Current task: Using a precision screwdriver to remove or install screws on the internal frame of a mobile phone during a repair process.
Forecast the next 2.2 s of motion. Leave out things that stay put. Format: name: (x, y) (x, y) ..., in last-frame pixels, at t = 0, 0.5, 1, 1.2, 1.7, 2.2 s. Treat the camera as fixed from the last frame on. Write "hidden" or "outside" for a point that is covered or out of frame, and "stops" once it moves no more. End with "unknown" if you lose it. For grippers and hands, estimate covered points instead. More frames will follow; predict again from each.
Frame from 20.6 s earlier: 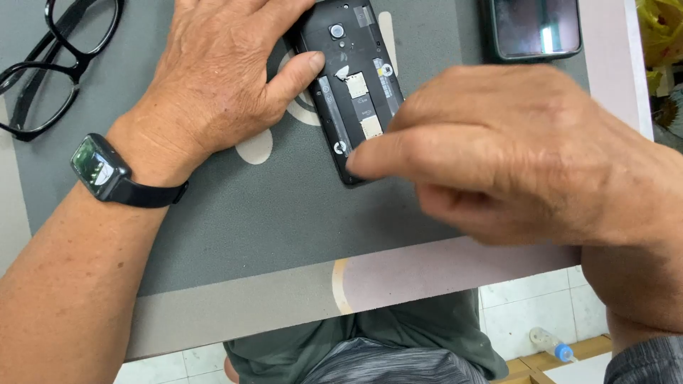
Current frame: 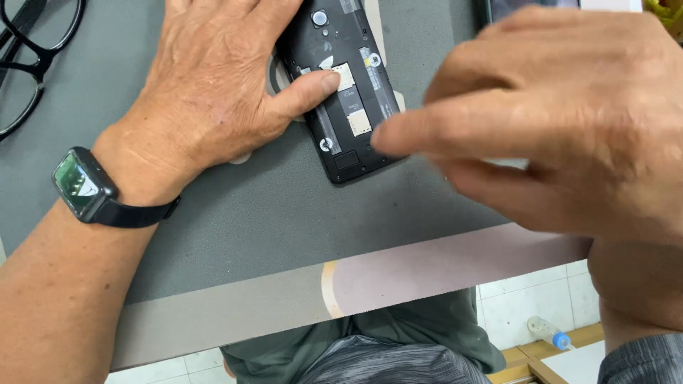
black phone with exposed internal frame: hidden hidden (350, 88) (357, 56) (359, 49) (357, 73)
precision screwdriver: hidden hidden hidden (444, 104) (439, 106) (465, 111)

